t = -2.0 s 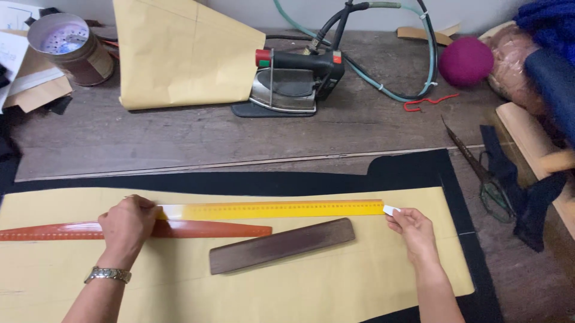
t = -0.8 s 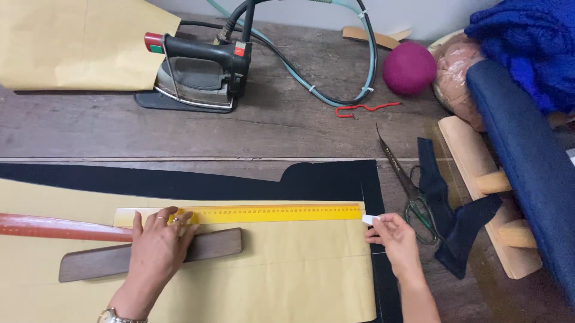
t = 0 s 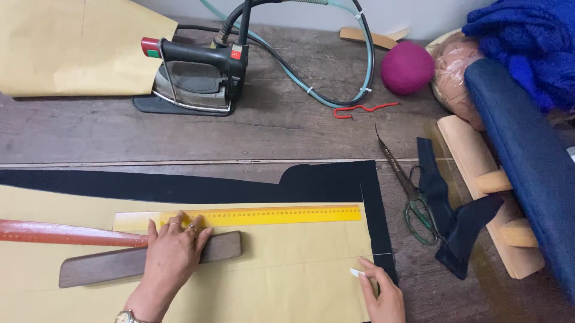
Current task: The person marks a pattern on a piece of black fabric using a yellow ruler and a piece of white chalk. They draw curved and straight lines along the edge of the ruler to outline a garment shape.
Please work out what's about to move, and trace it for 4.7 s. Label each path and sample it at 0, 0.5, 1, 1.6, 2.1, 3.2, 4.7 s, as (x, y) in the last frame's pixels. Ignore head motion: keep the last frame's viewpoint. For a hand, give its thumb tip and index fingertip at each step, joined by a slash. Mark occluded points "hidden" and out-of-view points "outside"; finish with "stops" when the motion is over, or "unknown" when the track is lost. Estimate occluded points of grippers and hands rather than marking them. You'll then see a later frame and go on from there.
white tailor's chalk: (358, 273) (358, 274) (337, 274) (348, 267) (349, 266) (360, 238) (187, 203)
left hand: (210, 233)/(199, 217) (270, 273)/(288, 257) (303, 266)/(318, 241) (258, 241)/(261, 221) (242, 239)/(231, 218) (208, 232)/(199, 213) (228, 236)/(220, 218)
right hand: (362, 277)/(364, 277) (362, 277)/(364, 279) (342, 275)/(340, 275) (354, 268)/(352, 251) (354, 268)/(356, 271) (367, 237)/(367, 242) (192, 204)/(189, 202)

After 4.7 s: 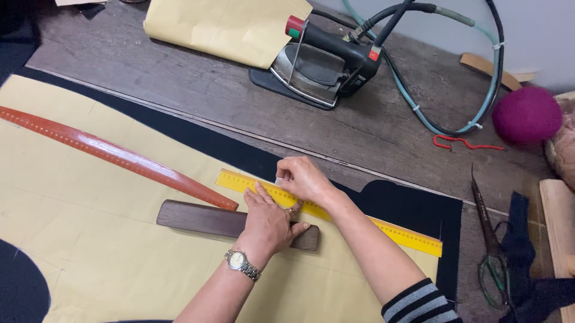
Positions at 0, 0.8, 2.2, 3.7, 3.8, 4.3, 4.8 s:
yellow straight ruler: (322, 212) (325, 210) (329, 214) (331, 215) (333, 216) (327, 215) (327, 215)
white tailor's chalk: (279, 180) (360, 208) (447, 321) (372, 212) (365, 205) (348, 204) (352, 207)
left hand: (310, 225)/(301, 205) (309, 223)/(299, 204) outside (366, 251)/(363, 231) (369, 253)/(370, 234) (393, 271)/(382, 236) (395, 271)/(384, 235)
right hand: (283, 183)/(282, 181) (364, 210)/(363, 208) outside/(448, 315) (374, 211)/(372, 209) (366, 206)/(364, 204) (347, 203)/(344, 202) (353, 207)/(351, 207)

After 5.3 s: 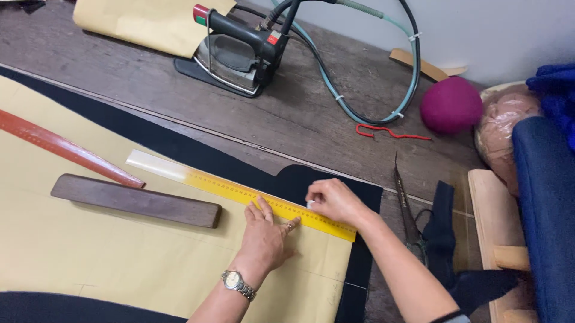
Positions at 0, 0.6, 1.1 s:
white tailor's chalk: (311, 204) (318, 206) (326, 210)
left hand: (303, 251)/(299, 217) (337, 267)/(334, 230) (346, 276)/(346, 231)
right hand: (313, 206)/(311, 205) (319, 205)/(318, 207) (329, 211)/(327, 212)

